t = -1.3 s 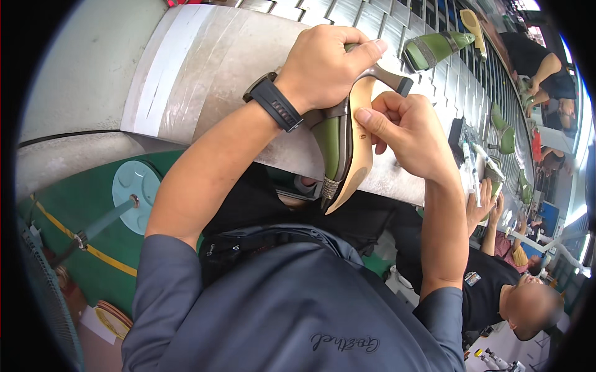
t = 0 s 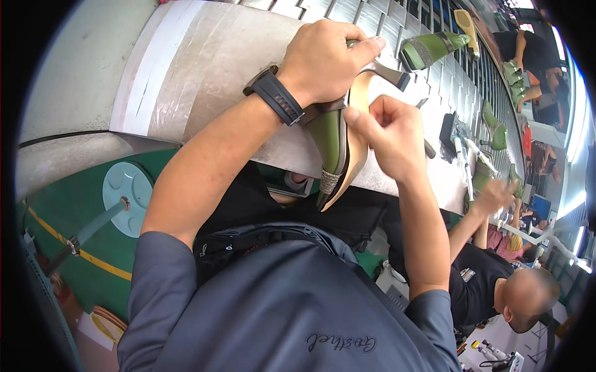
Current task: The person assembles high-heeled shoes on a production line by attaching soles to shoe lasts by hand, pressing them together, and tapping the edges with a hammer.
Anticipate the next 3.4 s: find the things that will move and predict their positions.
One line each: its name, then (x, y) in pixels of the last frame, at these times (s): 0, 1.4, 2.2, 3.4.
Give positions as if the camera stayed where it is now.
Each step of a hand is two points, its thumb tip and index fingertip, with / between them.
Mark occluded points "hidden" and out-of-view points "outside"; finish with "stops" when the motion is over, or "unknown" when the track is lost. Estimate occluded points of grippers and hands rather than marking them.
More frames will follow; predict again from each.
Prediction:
high-heeled shoe with tan sole on a green last: (339, 126) (335, 111) (332, 109) (342, 109)
left hand: (375, 41)/(361, 48) (313, 137)/(305, 129) (308, 150)/(309, 133) (326, 135)/(339, 70)
right hand: (343, 116)/(367, 129) (333, 126)/(359, 79) (328, 141)/(350, 78) (358, 126)/(366, 71)

